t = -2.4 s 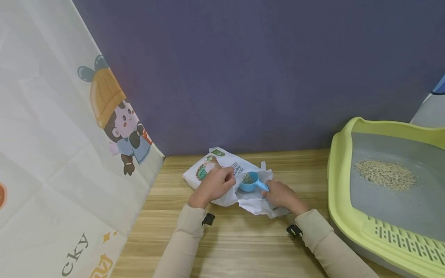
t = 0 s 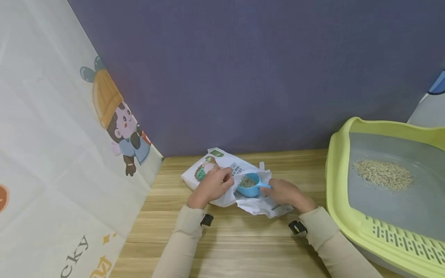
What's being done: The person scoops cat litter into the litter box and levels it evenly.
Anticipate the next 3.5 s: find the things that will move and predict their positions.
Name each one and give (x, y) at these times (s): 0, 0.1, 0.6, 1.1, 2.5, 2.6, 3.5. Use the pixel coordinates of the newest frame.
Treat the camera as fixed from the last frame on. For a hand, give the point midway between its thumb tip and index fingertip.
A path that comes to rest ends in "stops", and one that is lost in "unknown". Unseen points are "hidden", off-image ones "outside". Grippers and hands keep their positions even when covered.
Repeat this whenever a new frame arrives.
blue plastic scoop: (250, 185) (251, 185) (255, 185) (259, 186) (292, 164) (291, 162) (297, 151)
right hand: (268, 193) (268, 193) (274, 193) (282, 192) (320, 173) (319, 172) (322, 164)

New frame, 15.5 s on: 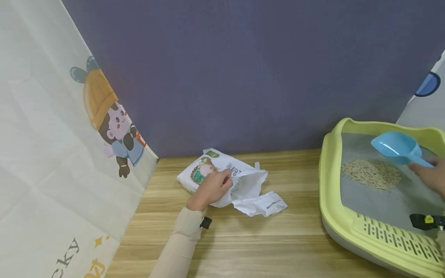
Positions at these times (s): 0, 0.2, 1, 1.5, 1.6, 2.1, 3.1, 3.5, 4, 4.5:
blue plastic scoop: hidden (393, 132) (280, 181) (255, 190) (255, 189) (252, 190) (243, 189) stops

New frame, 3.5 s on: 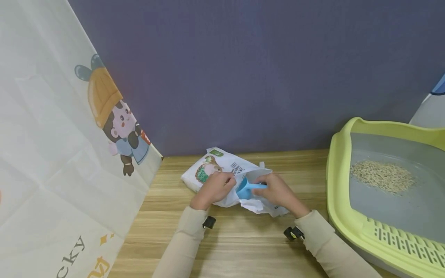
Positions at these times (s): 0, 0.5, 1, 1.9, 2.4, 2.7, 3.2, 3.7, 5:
blue plastic scoop: (246, 189) (246, 188) (246, 189) (248, 187) (251, 187) (251, 187) (251, 187) (252, 186) (272, 181)
right hand: (254, 190) (254, 191) (255, 192) (263, 194) (267, 197) (269, 198) (269, 199) (270, 197) (303, 191)

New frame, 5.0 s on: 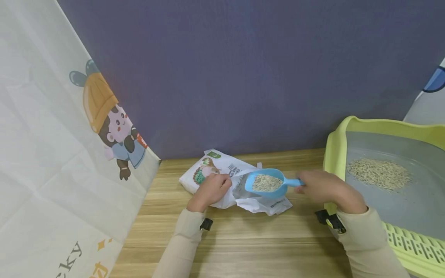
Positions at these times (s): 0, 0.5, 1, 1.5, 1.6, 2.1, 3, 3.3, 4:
blue plastic scoop: (269, 183) (280, 170) (280, 159) (282, 152) (283, 152) (285, 150) (308, 142) (316, 134) (326, 128)
right hand: (301, 193) (313, 182) (310, 174) (310, 169) (310, 168) (313, 168) (338, 161) (346, 153) (354, 145)

